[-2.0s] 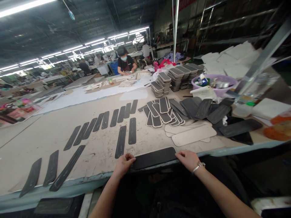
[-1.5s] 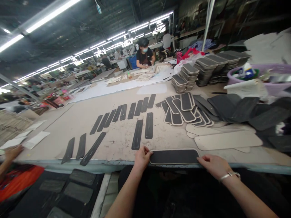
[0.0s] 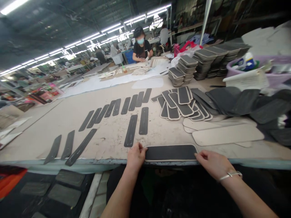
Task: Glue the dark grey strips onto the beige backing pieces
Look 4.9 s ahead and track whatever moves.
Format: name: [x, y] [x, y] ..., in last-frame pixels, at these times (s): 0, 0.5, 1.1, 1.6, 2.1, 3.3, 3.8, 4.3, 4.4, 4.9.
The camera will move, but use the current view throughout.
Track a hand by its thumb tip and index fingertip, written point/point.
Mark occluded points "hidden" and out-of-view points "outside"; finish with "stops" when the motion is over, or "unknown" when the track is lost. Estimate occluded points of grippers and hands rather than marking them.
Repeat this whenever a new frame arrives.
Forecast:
dark grey strip on beige backing: [170, 153] [172, 153] [169, 153] [170, 152] [168, 152] [171, 152] [166, 150] [171, 103] stops
left hand: [145, 148]/[142, 149] [150, 163]/[153, 158] [149, 162]/[153, 158] [148, 162]/[152, 159] [144, 157]/[146, 152] [155, 162]/[151, 146] [136, 150]/[134, 142] [139, 145]/[139, 140] [139, 145]/[140, 141] [129, 147]/[131, 145]
right hand: [195, 154]/[200, 162] [194, 155]/[200, 162] [195, 153]/[201, 162] [157, 175]/[155, 154] [186, 158]/[186, 143] [185, 152]/[184, 137] [184, 151]/[184, 149] [188, 109]/[193, 105] [191, 117]/[195, 109] [204, 138]/[202, 130]

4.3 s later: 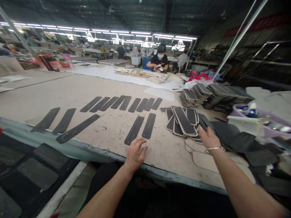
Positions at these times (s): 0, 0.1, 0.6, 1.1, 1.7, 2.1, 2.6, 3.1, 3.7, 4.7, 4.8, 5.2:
dark grey strip on beige backing: [183, 120] [183, 120] [183, 120] [183, 119] [179, 120] [180, 119] [164, 145] [162, 140] [163, 139] [172, 145] [178, 148] [179, 155]
left hand: [145, 146]/[147, 141] [145, 147]/[147, 143] [135, 145]/[136, 144] [154, 151]/[157, 151] [164, 151]/[166, 150] [167, 150]/[167, 149] [159, 128]/[168, 131] [158, 128]/[169, 130] [160, 129]/[165, 127] [154, 130]/[155, 128] [156, 136]/[156, 135] [159, 151]/[157, 148]
right hand: [199, 130]/[202, 128] [197, 138]/[201, 133] [203, 162]/[202, 154] [191, 131]/[194, 130] [181, 126]/[186, 127] [179, 125]/[183, 124] [175, 156]/[169, 150] [166, 159]/[163, 156] [168, 157]/[162, 154] [183, 157]/[179, 144] unknown

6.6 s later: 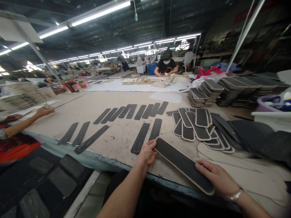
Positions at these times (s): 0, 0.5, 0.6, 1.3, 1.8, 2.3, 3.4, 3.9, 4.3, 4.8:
dark grey strip on beige backing: [183, 164] [183, 157] [182, 159] [199, 187] [198, 181] [194, 171] [201, 116] stops
beige backing piece: [241, 180] [241, 180] [241, 180] [241, 180] [241, 180] [241, 180] [241, 180] [219, 182] [217, 185] [183, 178]
left hand: [157, 141]/[157, 141] [154, 135]/[158, 135] [159, 138]/[162, 138] [196, 195]/[197, 171] [160, 146]/[159, 142] [167, 144]/[168, 145] [152, 141]/[152, 139] [133, 155]/[134, 154] [135, 153]/[136, 155] [135, 146]/[135, 148]
right hand: [196, 166]/[192, 165] [195, 161]/[191, 157] [191, 162]/[187, 158] [207, 187]/[211, 196] [213, 186]/[212, 186] [205, 180]/[204, 178] [215, 165]/[211, 150] [202, 168]/[205, 169] [199, 175]/[199, 168] [165, 160]/[161, 157]

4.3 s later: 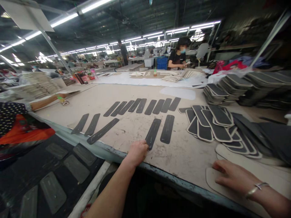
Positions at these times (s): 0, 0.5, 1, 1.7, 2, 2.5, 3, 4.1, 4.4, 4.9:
dark grey strip: [153, 133] [157, 130] [184, 156] [192, 170] [199, 171] [211, 185] [204, 180] [204, 180] [204, 180] [207, 180]
beige backing piece: [239, 191] [208, 181] [204, 184] stops
left hand: [148, 149]/[148, 151] [148, 142]/[149, 144] [158, 148]/[156, 150] [161, 153]/[159, 155] [159, 152]/[157, 154] [172, 165]/[167, 167] [168, 165]/[164, 167] [167, 166]/[165, 168] [167, 166]/[160, 160] [195, 197]/[194, 168]
right hand: [218, 177]/[217, 171] [182, 159]/[177, 155] [215, 150]/[207, 145] [221, 165]/[216, 163] [242, 179]/[236, 176] [239, 185]/[240, 184] [234, 183]/[237, 183] [231, 183]/[236, 184] stops

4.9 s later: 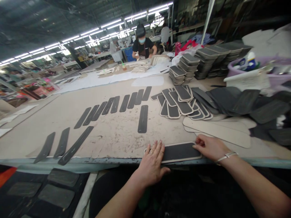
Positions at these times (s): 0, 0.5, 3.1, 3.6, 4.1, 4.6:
dark grey strip: [175, 152] [170, 152] hidden hidden [193, 84] [193, 84]
dark grey strip: [76, 145] [76, 145] [76, 145] [79, 144] [85, 139] [163, 144]
left hand: [169, 169]/[166, 147] [167, 169]/[166, 148] [115, 143]/[117, 138] [57, 175]/[58, 167] [63, 159]/[64, 157] [145, 150]/[142, 148]
right hand: [195, 146]/[198, 145] [168, 167]/[166, 145] unknown

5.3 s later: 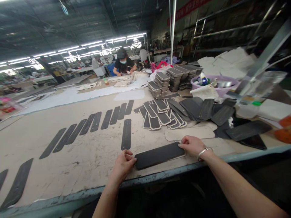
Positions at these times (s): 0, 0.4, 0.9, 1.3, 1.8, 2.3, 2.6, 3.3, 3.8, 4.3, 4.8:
dark grey strip: [160, 155] [160, 154] [160, 154] [161, 154] [159, 154] [159, 154] [159, 155] [156, 155] [151, 159] [152, 155] [156, 160]
left hand: [136, 158]/[131, 155] [135, 159]/[132, 156] [136, 160]/[132, 157] [136, 159]/[133, 158] [137, 159]/[133, 158] [137, 159]/[133, 159] [136, 160]/[134, 159] [136, 159]/[134, 159] [166, 171]/[160, 151] [145, 165]/[141, 150] [141, 162]/[140, 156]
right hand: [179, 145]/[182, 145] [179, 146]/[182, 146] [180, 146]/[181, 146] [180, 146]/[181, 145] [180, 146]/[182, 145] [181, 146]/[182, 145] [181, 144]/[184, 145] [164, 160]/[163, 143] [164, 160]/[165, 143] [166, 154]/[164, 142] [169, 156]/[167, 137]

